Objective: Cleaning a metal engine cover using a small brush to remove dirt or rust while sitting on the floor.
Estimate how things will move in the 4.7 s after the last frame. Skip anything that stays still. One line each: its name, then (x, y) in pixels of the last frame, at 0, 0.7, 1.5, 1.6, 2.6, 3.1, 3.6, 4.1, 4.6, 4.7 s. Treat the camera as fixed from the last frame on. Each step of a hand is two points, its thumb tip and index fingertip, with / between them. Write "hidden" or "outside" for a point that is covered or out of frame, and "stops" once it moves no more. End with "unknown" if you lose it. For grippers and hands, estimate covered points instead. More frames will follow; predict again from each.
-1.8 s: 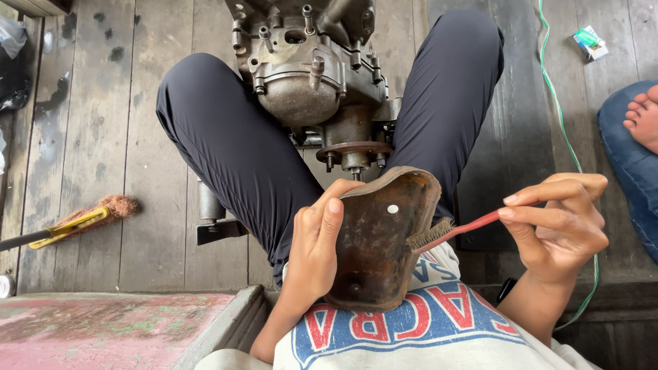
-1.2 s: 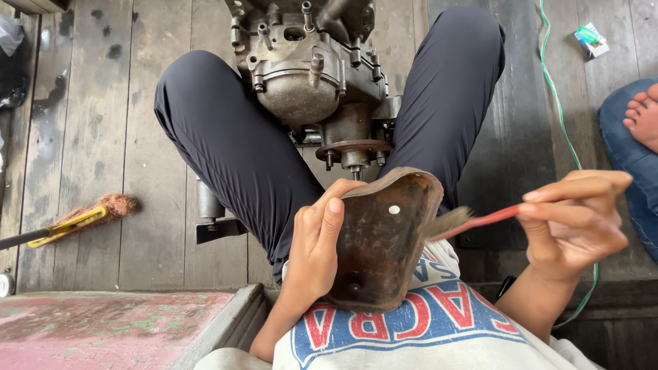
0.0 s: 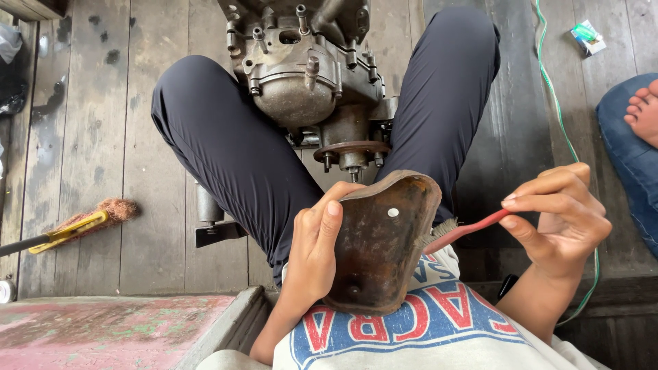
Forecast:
rusty metal engine cover: (379, 243) (380, 243) (381, 242) (381, 242) (386, 247) (383, 246) (388, 258) (393, 258) (399, 263) (399, 263)
small red-handled brush: (468, 228) (471, 235) (482, 227) (482, 227) (450, 239) (451, 229) (458, 230) (475, 210) (474, 230) (483, 216)
left hand: (336, 201)/(370, 195) (336, 202)/(372, 194) (336, 202)/(372, 194) (336, 201)/(372, 193) (362, 179)/(396, 187) (366, 181)/(397, 195) (384, 194)/(403, 207) (391, 193)/(409, 208) stops
right hand: (496, 218)/(512, 207) (504, 226)/(515, 214) (516, 219)/(531, 210) (518, 218)/(532, 209) (480, 227)/(485, 214) (482, 217)/(488, 207) (490, 206)/(484, 196) (512, 181)/(507, 170) (504, 198)/(496, 180) (521, 181)/(519, 169)

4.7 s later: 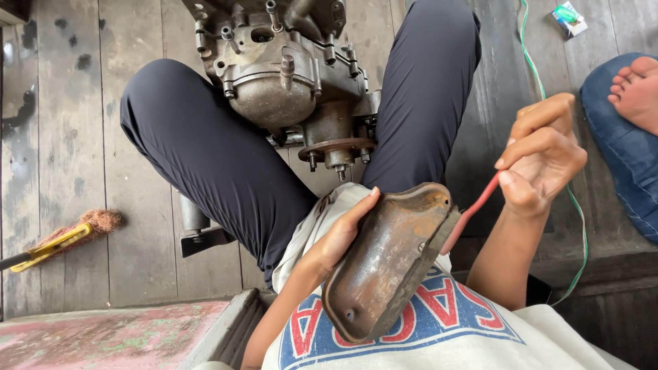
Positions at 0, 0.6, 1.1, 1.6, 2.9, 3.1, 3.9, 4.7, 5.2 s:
rusty metal engine cover: (388, 262) (387, 263) (389, 265) (389, 263) (389, 253) (391, 255) (384, 255) (385, 254) (374, 236)
small red-handled brush: (469, 213) (461, 229) (469, 226) (457, 231) (431, 255) (448, 232) (457, 202) (448, 216) (415, 238)
right hand: (505, 176)/(503, 163) (491, 182)/(497, 179) (500, 176)/(509, 173) (482, 182)/(489, 182) (436, 232)/(451, 213) (469, 204)/(485, 183) (476, 182)/(500, 162) (462, 192)/(478, 166) (400, 226)/(414, 188)

